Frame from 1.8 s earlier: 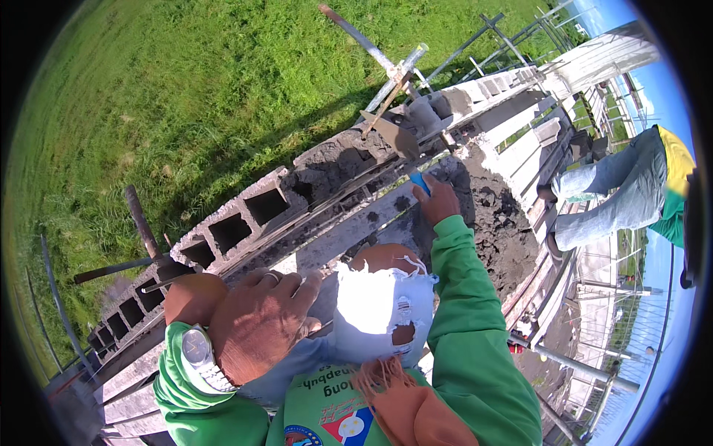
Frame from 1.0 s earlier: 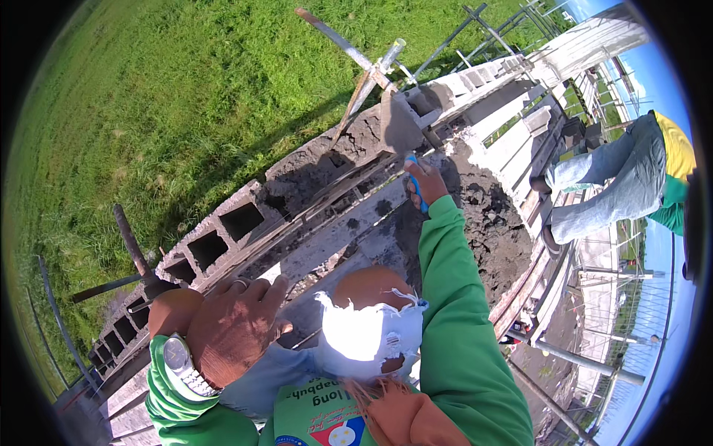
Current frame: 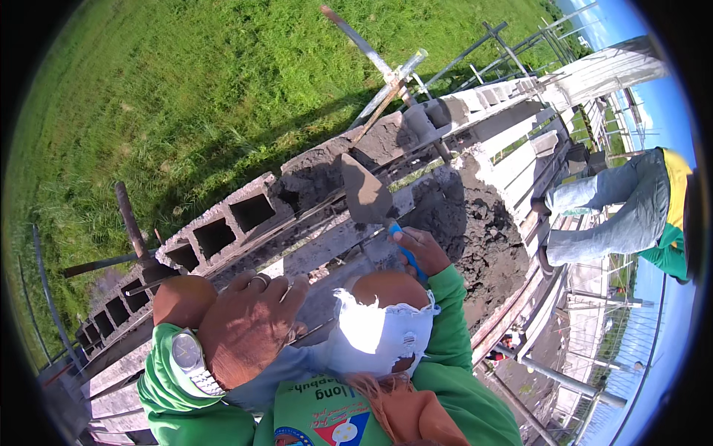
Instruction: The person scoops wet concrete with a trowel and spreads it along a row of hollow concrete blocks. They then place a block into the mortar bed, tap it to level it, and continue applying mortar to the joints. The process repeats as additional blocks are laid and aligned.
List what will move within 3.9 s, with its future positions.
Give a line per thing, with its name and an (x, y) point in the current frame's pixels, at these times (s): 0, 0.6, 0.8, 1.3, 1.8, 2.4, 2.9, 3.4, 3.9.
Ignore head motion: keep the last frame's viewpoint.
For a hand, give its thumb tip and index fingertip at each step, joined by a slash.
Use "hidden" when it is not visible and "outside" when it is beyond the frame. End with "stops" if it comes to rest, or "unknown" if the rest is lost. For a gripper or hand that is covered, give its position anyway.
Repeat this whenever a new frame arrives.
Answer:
steel trowel with blue handle: (372, 204) (379, 191) (350, 158) (372, 190) (314, 171) (324, 193) (315, 210) (320, 153) (306, 195)
left hand: (299, 331)/(299, 284) (270, 360)/(263, 307) (275, 366)/(266, 309) (271, 361)/(262, 310) (283, 355)/(278, 304) (280, 343)/(272, 293) (275, 342)/(270, 307) (276, 350)/(273, 299) (281, 361)/(272, 305)
right hand: (398, 228)/(394, 239) (396, 226)/(404, 219) (366, 202)/(379, 185) (382, 224)/(389, 223) (342, 216)/(348, 204) (359, 231)/(364, 207) (334, 245)/(338, 254) (344, 202)/(347, 179) (330, 234)/(330, 209)

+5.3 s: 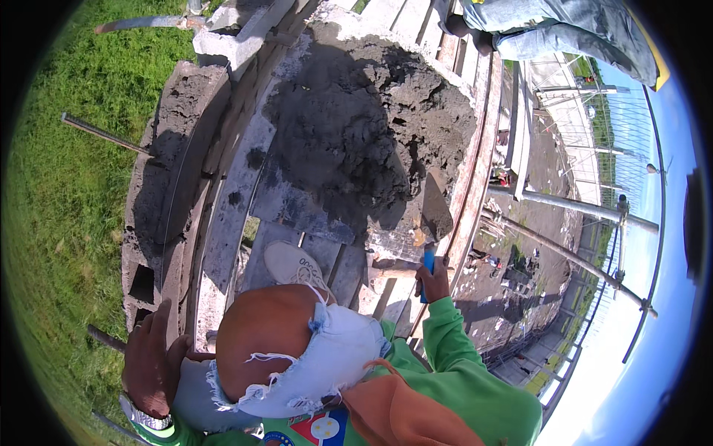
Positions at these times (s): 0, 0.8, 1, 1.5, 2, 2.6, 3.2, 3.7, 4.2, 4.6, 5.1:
steel trowel with blue handle: (435, 220) (428, 159) (412, 165) (132, 245) (269, 118) (355, 150) (389, 178) (239, 181) (124, 202) (155, 232) (147, 299)
left hand: (183, 344)/(165, 302) (196, 398)/(162, 361) (246, 432)/(219, 399) outside/(228, 424) (236, 441)/(206, 410) (209, 389)/(187, 350) (207, 388)/(181, 347) (225, 429)/(205, 408) outside/(217, 441) stops
right hand: (415, 263)/(419, 261) (439, 202)/(443, 200) (441, 200)/(443, 195) (142, 204)/(130, 198) (315, 178)/(328, 163) (345, 184)/(350, 192) (390, 218)/(396, 221) (306, 209)/(310, 188) (173, 210)/(164, 195) (195, 248)/(212, 241) (164, 283)/(147, 269)

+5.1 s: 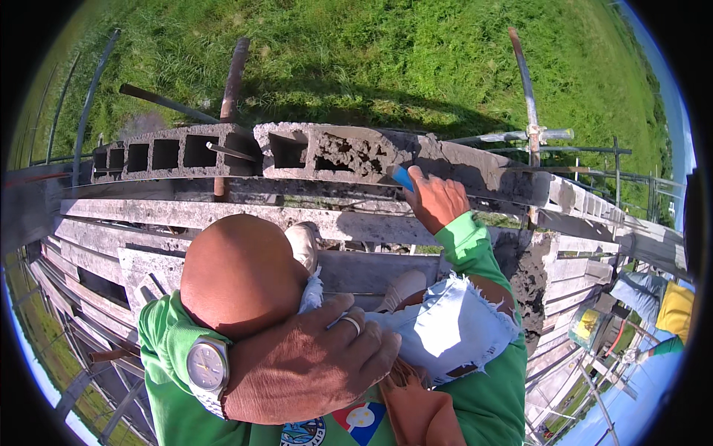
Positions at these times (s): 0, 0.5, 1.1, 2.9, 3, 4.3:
steel trowel with blue handle: (375, 164) (432, 141) (516, 337) (491, 262) (491, 249) (322, 133)
left hand: (356, 374)/(382, 335) (381, 335)/(411, 291) (447, 271)/(458, 249) (365, 387)/(396, 358) (362, 390)/(392, 360) (318, 174)/(292, 149)
right hand: (410, 194)/(418, 173) (433, 222)/(450, 201) (506, 360)/(515, 355) (498, 324)/(498, 319) (500, 312)/(501, 307) (355, 177)/(366, 166)

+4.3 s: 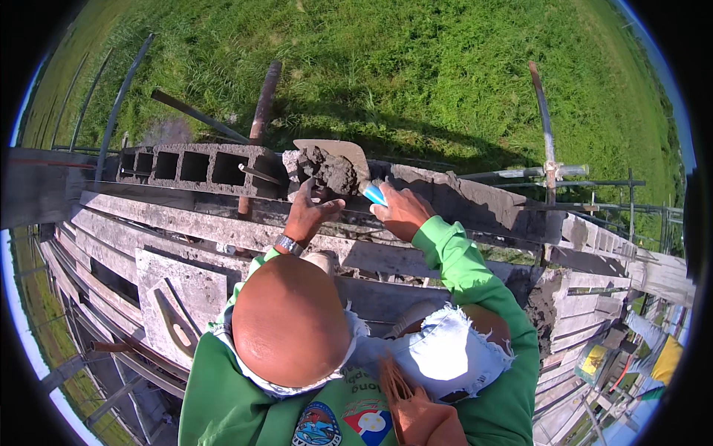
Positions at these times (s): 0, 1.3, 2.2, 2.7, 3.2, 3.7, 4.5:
steel trowel with blue handle: (348, 165) (494, 361) (498, 353) (480, 377) (499, 353) (504, 372) (351, 165)
left hand: (342, 203)/(318, 177) (290, 159)/(282, 137) (275, 161)/(262, 143) (267, 162)/(253, 145) (254, 173)/(239, 160) (260, 219)/(247, 212) (287, 201)/(297, 188)
right hand: (376, 210)/(387, 199) (466, 369)/(472, 373) (477, 360)/(474, 361) (451, 377)/(460, 386) (477, 357)/(477, 358) (486, 390)/(485, 391) (419, 169)/(415, 157)

